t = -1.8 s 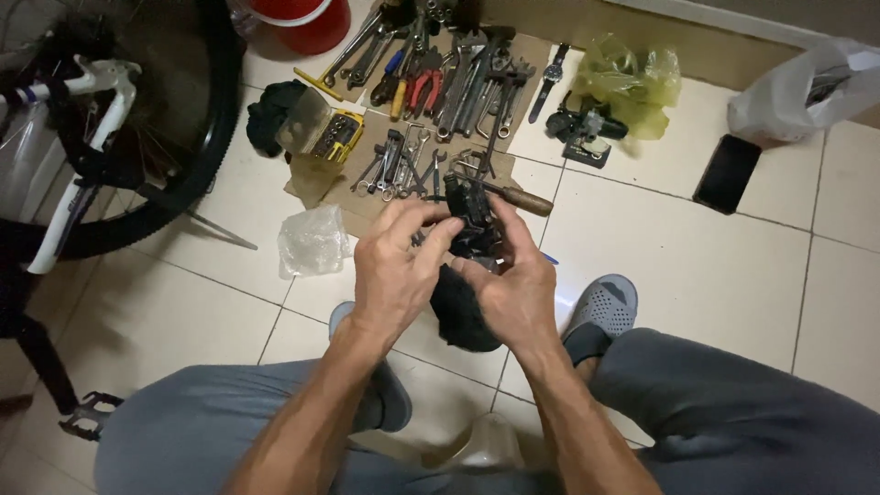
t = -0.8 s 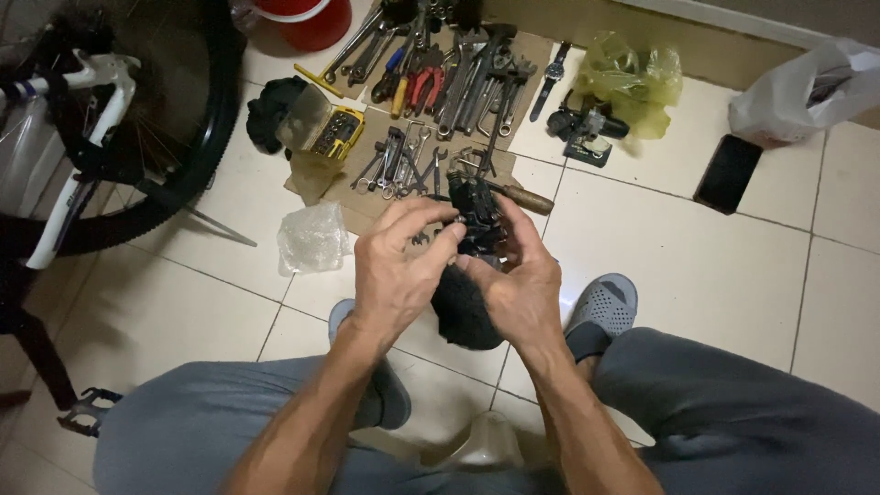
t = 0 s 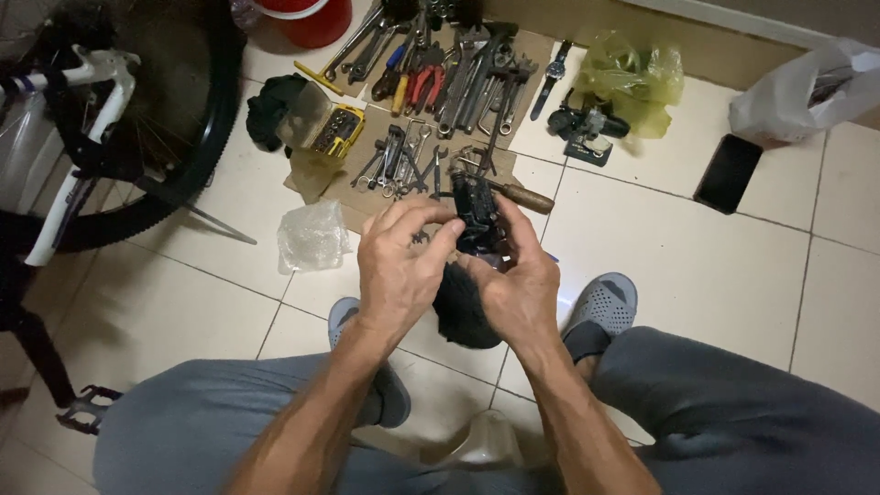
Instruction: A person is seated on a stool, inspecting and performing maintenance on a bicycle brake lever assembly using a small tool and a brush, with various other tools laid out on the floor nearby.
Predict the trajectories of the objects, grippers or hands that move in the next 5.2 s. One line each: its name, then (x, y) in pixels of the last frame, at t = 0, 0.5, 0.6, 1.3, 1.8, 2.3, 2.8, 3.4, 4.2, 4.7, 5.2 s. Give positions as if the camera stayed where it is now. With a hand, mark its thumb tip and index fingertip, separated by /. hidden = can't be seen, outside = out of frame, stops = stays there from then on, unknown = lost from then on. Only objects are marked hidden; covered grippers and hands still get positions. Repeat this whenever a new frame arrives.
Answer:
black brake lever assembly with silver lever: (476, 220) (477, 221) (475, 222) (470, 226) (450, 229) (398, 122) (379, 111) (393, 166) (397, 183) (400, 179) (414, 163)
silver L-shaped hex key: hidden hidden hidden hidden hidden hidden hidden (461, 223) (463, 242) (449, 190) (454, 170)
left hand: (461, 223)/(455, 215) (459, 225)/(455, 217) (457, 229)/(459, 220) (463, 241)/(446, 195) (452, 216)/(452, 221) (384, 86)/(414, 113) (374, 102)/(392, 107) (392, 168)/(397, 174) (394, 183)/(398, 185) (400, 179)/(402, 186) (422, 161)/(420, 169)
right hand: (462, 261)/(495, 196) (466, 261)/(499, 197) (465, 266)/(496, 201) (458, 266)/(490, 203) (445, 272)/(470, 224) (398, 146)/(413, 93) (493, 196)/(490, 190) (477, 201)/(469, 204) (476, 240)/(475, 235) (449, 198)/(448, 194) (456, 169)/(452, 163)

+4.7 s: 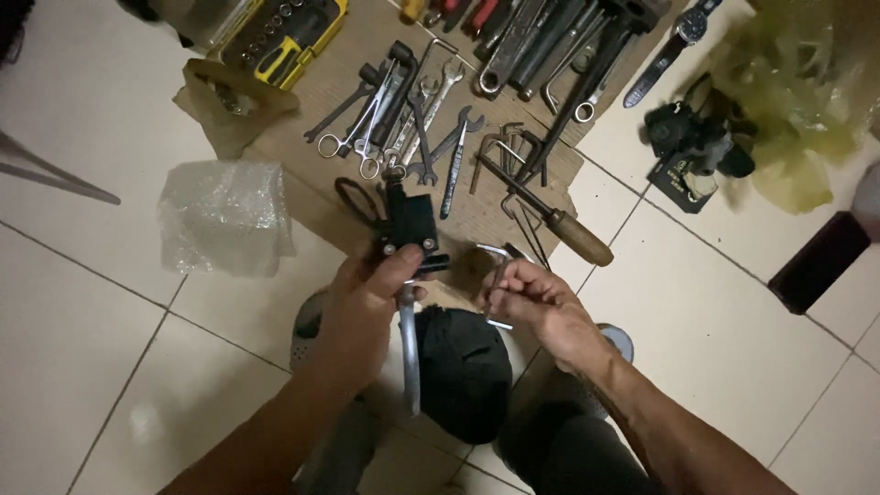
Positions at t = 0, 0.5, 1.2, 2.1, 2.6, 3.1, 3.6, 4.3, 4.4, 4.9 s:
black brake lever assembly with silver lever: (408, 237) (449, 235) (445, 249) (434, 242) (436, 269) (424, 239) (445, 268) (444, 236) (454, 239) (418, 226)
silver L-shaped hex key: (494, 279) (526, 278) (512, 268) (497, 290) (502, 276) (507, 265) (496, 276) (476, 293) (484, 281) (513, 235)
left hand: (411, 254)/(407, 238) (472, 251)/(455, 239) (473, 274)/(451, 238) (459, 264)/(443, 233) (469, 302)/(460, 258) (443, 260)/(434, 235) (473, 291)/(462, 265) (463, 257)/(452, 237) (437, 238)/(465, 247) (433, 248)/(432, 229)
right hand: (490, 295)/(491, 286) (532, 279)/(523, 254) (526, 283)/(516, 263) (486, 404)/(483, 335) (477, 266)/(462, 254) (548, 315)/(537, 306) (492, 236)/(465, 228) (470, 354)/(448, 360) (466, 301)/(418, 313) (560, 243)/(558, 234)

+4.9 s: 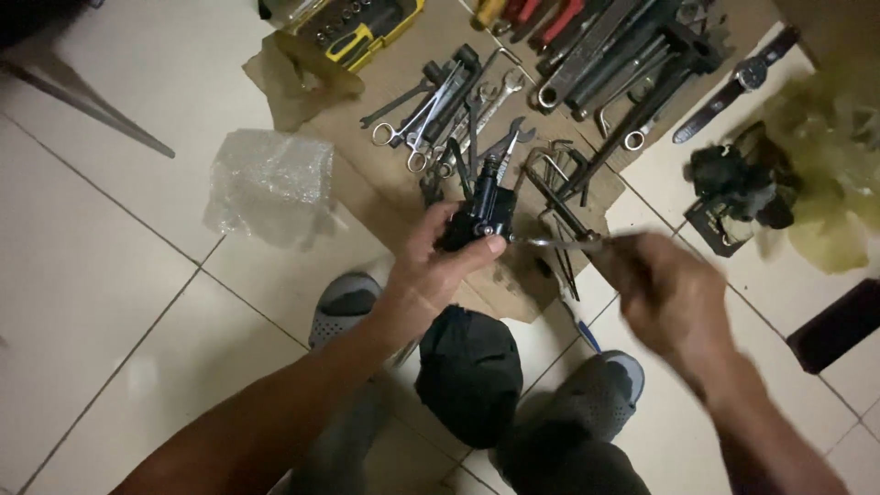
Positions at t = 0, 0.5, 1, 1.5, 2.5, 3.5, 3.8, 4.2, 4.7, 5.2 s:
black brake lever assembly with silver lever: (480, 220) (491, 226) (501, 239) (507, 240) (507, 238) (496, 233) (532, 222) (510, 248) (518, 248) (493, 230)
silver L-shaped hex key: (561, 245) (544, 271) (553, 267) (555, 266) (556, 287) (537, 288) (550, 274) (571, 251) (523, 302) (553, 248)
left hand: (495, 243)/(490, 225) (506, 251)/(500, 224) (521, 267)/(512, 247) (515, 263)/(515, 242) (497, 246)/(503, 230) (489, 245)/(500, 236) (475, 293)/(476, 297) (501, 258)/(510, 238) (509, 260)/(505, 236) (485, 244)/(492, 231)
right hand: (608, 260)/(606, 251) (543, 305)/(541, 289) (568, 291)/(562, 280) (567, 289)/(560, 271) (560, 351)/(564, 313) (549, 380)/(539, 371) (527, 280)/(465, 285) (619, 230)/(621, 214) (504, 384)/(482, 353) (623, 260)/(608, 249)

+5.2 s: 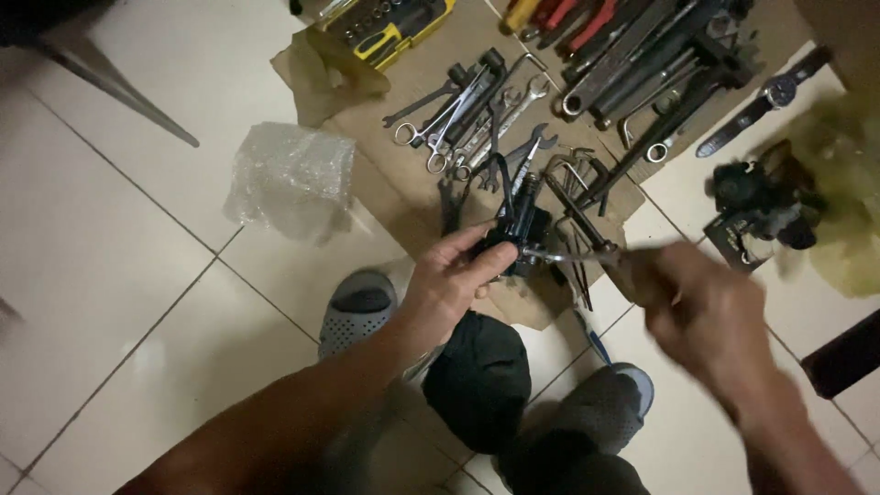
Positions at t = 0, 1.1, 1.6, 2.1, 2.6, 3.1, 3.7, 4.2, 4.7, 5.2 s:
black brake lever assembly with silver lever: (516, 237) (516, 234) (532, 269) (513, 239) (512, 232) (516, 234) (523, 240) (530, 258) (527, 259) (524, 248)
silver L-shaped hex key: (575, 257) (563, 282) (562, 283) (562, 283) (541, 295) (582, 284) (588, 279) (579, 296) (579, 299) (558, 325)
left hand: (508, 250)/(514, 237) (508, 250)/(513, 236) (535, 278)/(541, 273) (502, 252)/(510, 234) (500, 244)/(509, 230) (511, 249)/(513, 230) (525, 266)/(532, 234) (535, 284)/(541, 262) (533, 287)/(536, 259) (536, 276)/(532, 243)
right hand: (646, 273)/(631, 262) (625, 371)/(586, 333) (561, 195)/(550, 200) (606, 353)/(584, 322) (539, 351)/(550, 320) (559, 329)/(559, 320) (582, 321)/(577, 303) (653, 305)/(593, 271) (608, 307)/(593, 278) (559, 408)/(535, 377)

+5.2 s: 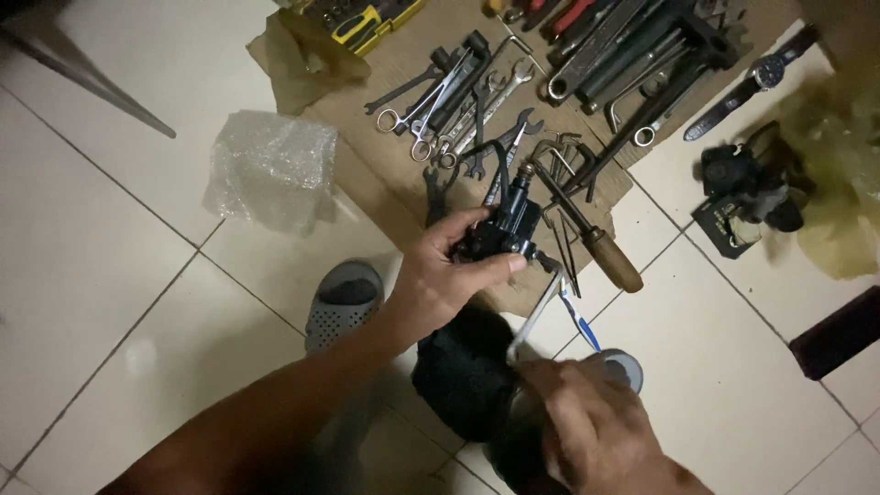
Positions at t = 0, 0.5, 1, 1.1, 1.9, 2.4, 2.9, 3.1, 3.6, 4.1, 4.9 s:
black brake lever assembly with silver lever: (503, 234) (499, 240) (496, 251) (496, 251) (493, 241) (499, 242) (524, 254) (531, 255) (536, 253) (527, 261) (515, 247)
silver L-shaped hex key: (538, 311) (498, 288) (543, 258) (546, 257) (572, 261) (505, 297) stops
blue and white toothbrush: (572, 311) (572, 311) (572, 311) (572, 311) (572, 311) (572, 311) (572, 311) (572, 311) (572, 311) (572, 311) (600, 299)
left hand: (515, 262)/(512, 229) (500, 274)/(497, 227) (518, 283)/(513, 235) (522, 285)/(510, 232) (510, 267)/(491, 210) (517, 273)/(494, 213) (529, 275)/(525, 218) (530, 280)/(531, 223) (516, 274)/(505, 244) (503, 254)/(514, 248) (486, 242)/(493, 244)
right hand: (538, 395)/(514, 364) (505, 309)/(502, 285) (558, 260)/(566, 252) (561, 254)/(572, 251) (578, 252)/(580, 250) (531, 263)/(529, 258) (523, 265)/(547, 214) (536, 264)/(550, 224) (551, 259)/(557, 223) (562, 266)/(569, 230) (594, 315)/(607, 309)

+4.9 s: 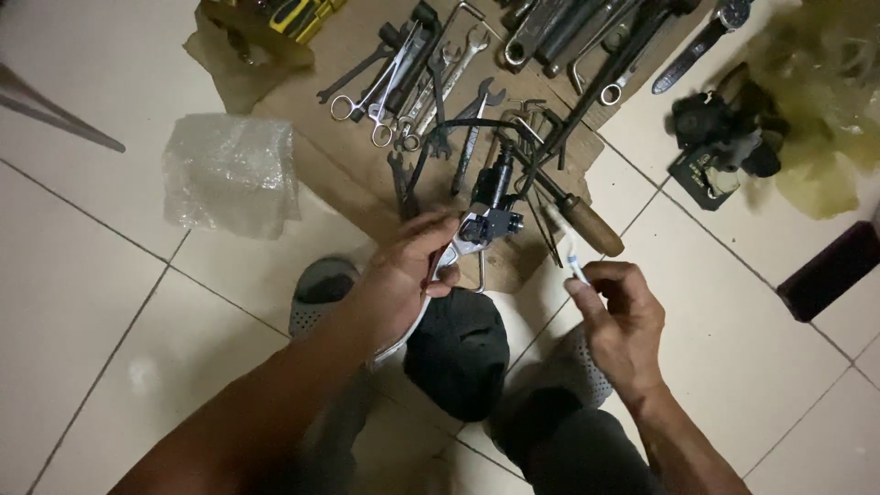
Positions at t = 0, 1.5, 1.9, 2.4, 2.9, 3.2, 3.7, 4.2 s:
black brake lever assembly with silver lever: (484, 223) (484, 221) (482, 220) (488, 222) (493, 238) (521, 260) (552, 255) (609, 239)
blue and white toothbrush: (575, 267) (539, 254) (530, 262) (526, 257) (631, 257) (601, 254) (643, 252) (692, 266)
left hand: (453, 221)/(462, 222) (456, 224)/(461, 227) (451, 223)/(455, 229) (457, 226)/(475, 236) (463, 241)/(479, 249) (488, 260)/(497, 260) (500, 271)/(513, 270) (552, 281)/(564, 287)
right hand: (570, 284)/(583, 276) (559, 275)/(561, 273) (554, 288)/(557, 285) (541, 278)/(546, 272) (583, 254)/(575, 255) (548, 262)/(549, 234) (580, 249)/(593, 252) (635, 253)/(645, 255)

